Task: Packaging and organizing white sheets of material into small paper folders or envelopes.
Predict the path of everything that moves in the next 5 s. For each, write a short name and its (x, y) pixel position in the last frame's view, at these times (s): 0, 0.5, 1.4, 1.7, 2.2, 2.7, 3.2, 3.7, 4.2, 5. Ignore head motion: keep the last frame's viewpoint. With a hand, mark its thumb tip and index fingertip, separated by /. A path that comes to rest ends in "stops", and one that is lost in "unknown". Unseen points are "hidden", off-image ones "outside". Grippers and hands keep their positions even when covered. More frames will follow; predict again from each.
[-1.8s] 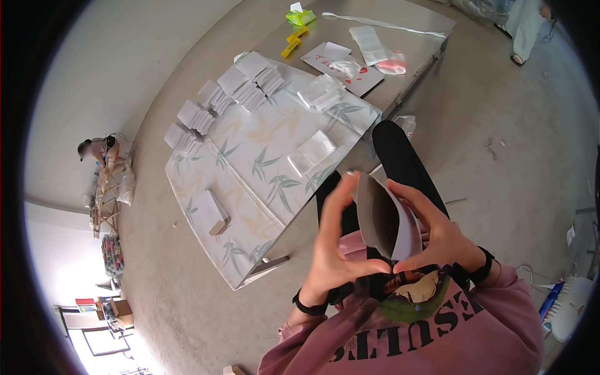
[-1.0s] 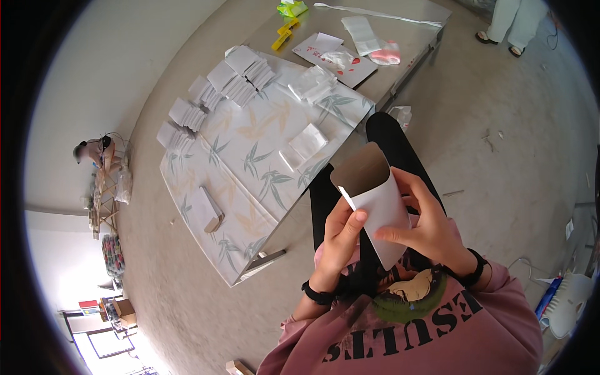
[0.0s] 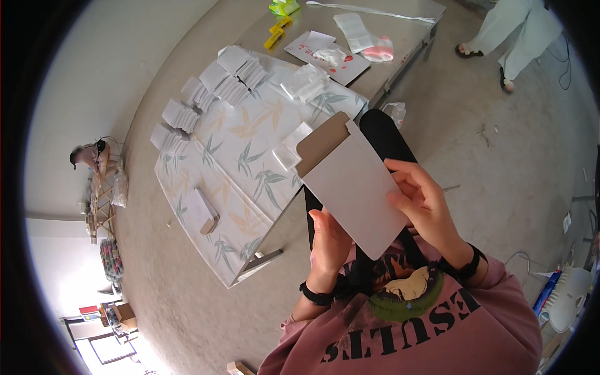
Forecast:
small white cardboard box: (354, 187) (360, 197) (374, 185) (369, 190) (367, 221) (406, 193) (402, 213) (398, 229) (406, 234) (391, 242)
left hand: (314, 208)/(341, 184) (356, 228)/(360, 167) (350, 194)/(348, 176) (348, 194)/(344, 174) (356, 203)/(368, 192) (377, 204)/(371, 165) (373, 205)/(351, 162) (364, 221)/(337, 182) (361, 226)/(363, 201) (353, 235)/(350, 205)
right hand: (389, 200)/(385, 166) (371, 253)/(377, 169) (398, 185)/(392, 179) (394, 192)/(388, 180) (389, 234)/(377, 219) (423, 201)/(428, 198) (415, 216)/(425, 163) (408, 226)/(423, 173) (427, 233)/(436, 190) (406, 239)/(407, 205)

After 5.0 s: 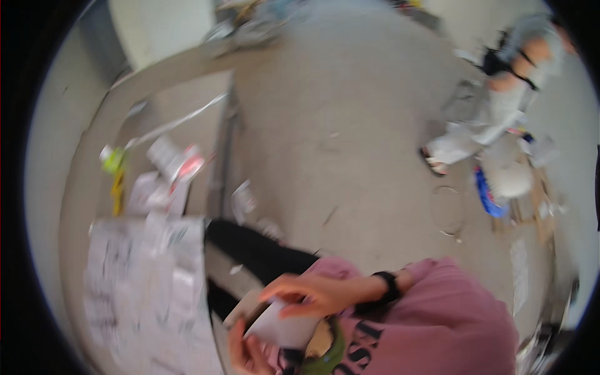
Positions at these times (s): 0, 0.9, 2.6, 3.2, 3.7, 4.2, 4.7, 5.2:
small white cardboard box: (279, 324) (289, 323) (282, 331) (287, 330) (286, 332) (284, 328) (289, 330) (284, 339)
left hand: (253, 337)/(233, 320) (251, 330)/(249, 317) (273, 332)/(266, 318) (288, 338)/(278, 320) (287, 337)/(277, 321) (287, 335)/(273, 319) (288, 333)/(279, 323) (289, 326)/(280, 314)
right hand: (285, 316)/(261, 296) (285, 309)/(276, 302) (293, 304)/(282, 303) (298, 304)/(291, 304) (303, 311)/(291, 306) (305, 300)/(290, 299) (303, 302)/(294, 302) (298, 306)/(285, 308)

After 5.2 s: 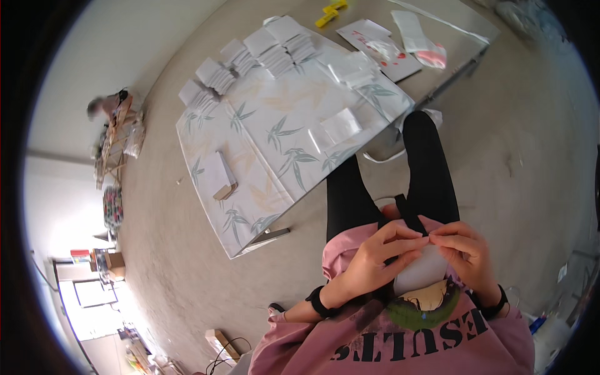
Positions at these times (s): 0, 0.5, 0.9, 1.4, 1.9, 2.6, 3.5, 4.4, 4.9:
small white cardboard box: (419, 265) (410, 233) (324, 181) (290, 174) (278, 160) stops
stack of thin white sheets: (335, 130) (335, 130) (335, 130) (335, 130) (335, 130) (335, 135) (335, 136) (337, 131) (343, 160)
left hand: (415, 254)/(425, 240) (393, 226)/(392, 201) (321, 185)/(309, 175) (291, 182)/(292, 178) (302, 153)/(287, 146) (307, 135)/(316, 143) (319, 134)/(317, 140) (328, 130)/(327, 132) (330, 157)/(329, 151)
right hand: (441, 249)/(433, 240) (417, 209)/(409, 189) (343, 179)/(341, 166) (326, 201)/(307, 186) (364, 126)/(362, 115) (342, 135)/(339, 129) (343, 134)/(339, 129) (357, 118)/(352, 114) (377, 133)/(352, 146)

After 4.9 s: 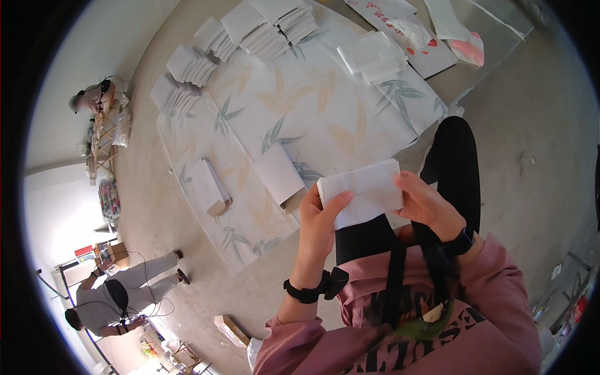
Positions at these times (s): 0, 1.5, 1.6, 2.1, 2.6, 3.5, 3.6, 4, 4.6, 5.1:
small white cardboard box: (280, 175) (280, 175) (280, 175) (391, 262) (433, 277) (446, 278) (447, 278) (449, 280) (455, 286) (457, 282)
stack of thin white sheets: (361, 193) (393, 215) (404, 218) (458, 235) (464, 272) (475, 277) (475, 277) (476, 278) (473, 278) (473, 266)
left hand: (346, 194)/(343, 180) (272, 181)/(292, 159) (278, 182)/(298, 160) (388, 278)/(388, 235) (418, 284)/(439, 251) (428, 289)/(469, 267) (428, 290)/(470, 271) (430, 294)/(472, 276) (434, 299)/(478, 279) (438, 294)/(475, 268)
right hand: (406, 164)/(372, 173) (412, 215)/(402, 207) (422, 221)/(412, 213) (477, 254)/(473, 238) (480, 284)/(478, 273) (493, 285)/(488, 274) (493, 285)/(488, 274) (492, 285)/(489, 276) (480, 288)/(482, 274) (475, 281)/(481, 264)

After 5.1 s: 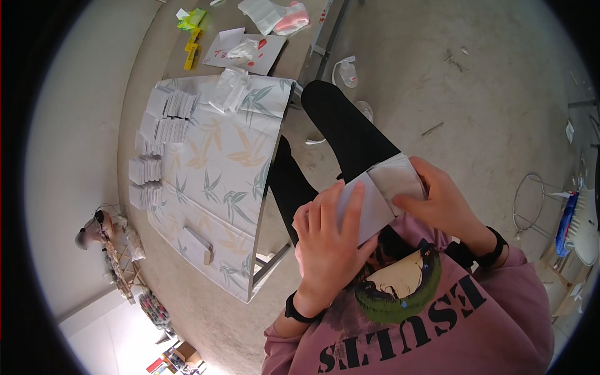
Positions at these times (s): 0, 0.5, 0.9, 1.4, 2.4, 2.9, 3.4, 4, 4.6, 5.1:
small white cardboard box: (361, 210) (358, 209) (325, 260) (352, 207) (362, 203) (362, 203) (322, 194) (283, 176) (232, 174) (228, 182)
stack of thin white sheets: (393, 185) (390, 186) (347, 302) (378, 185) (380, 178) (374, 178) (325, 165) (283, 154) (229, 172) (227, 182)
left hand: (367, 233)/(362, 185) (364, 231)/(350, 189) (340, 258)/(295, 277) (356, 229)/(341, 184) (365, 224)/(352, 177) (365, 223)/(350, 177) (339, 209)/(295, 172) (307, 187)/(244, 166) (232, 183)/(218, 181) (218, 189)/(223, 180)
right hand: (398, 198)/(397, 177) (394, 207)/(390, 183) (368, 296)/(358, 279) (385, 204)/(387, 191) (391, 185)/(388, 173) (385, 186)/(383, 176) (346, 173)/(335, 155) (298, 147)/(290, 116) (237, 169)/(230, 156) (225, 169)/(229, 169)

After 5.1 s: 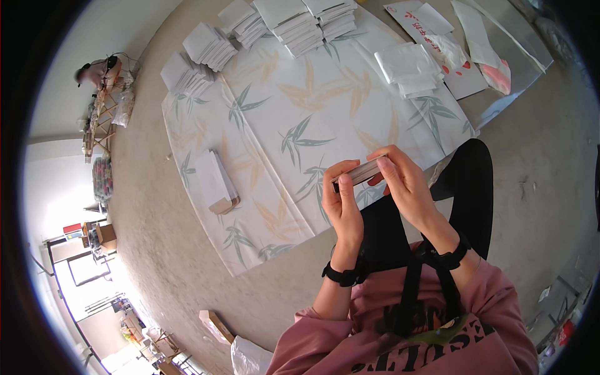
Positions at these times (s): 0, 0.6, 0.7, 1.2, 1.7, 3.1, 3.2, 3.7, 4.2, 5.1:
small white cardboard box: (361, 174) (370, 176) (370, 176) (369, 175) (359, 184) (434, 249) (461, 268) (484, 293) (450, 253) (365, 175)
stack of thin white sheets: (361, 173) hidden hidden hidden hidden hidden hidden hidden (450, 252) (366, 176)
left hand: (343, 172)/(351, 163) (364, 179)/(363, 169) (363, 179)/(363, 170) (351, 175)/(365, 170) (327, 175)/(345, 168) (420, 234)/(417, 232) (452, 266)/(447, 261) (485, 287)/(480, 278) (446, 248)/(437, 245) (342, 167)/(355, 171)
right hand: (378, 162)/(373, 159) (381, 168)/(378, 160) (382, 167)/(378, 162) (384, 159)/(377, 166) (377, 162)/(370, 172) (458, 235)/(448, 224) (477, 271)/(473, 266) (491, 301)/(501, 273) (428, 272)/(484, 224) (384, 165)/(378, 167)

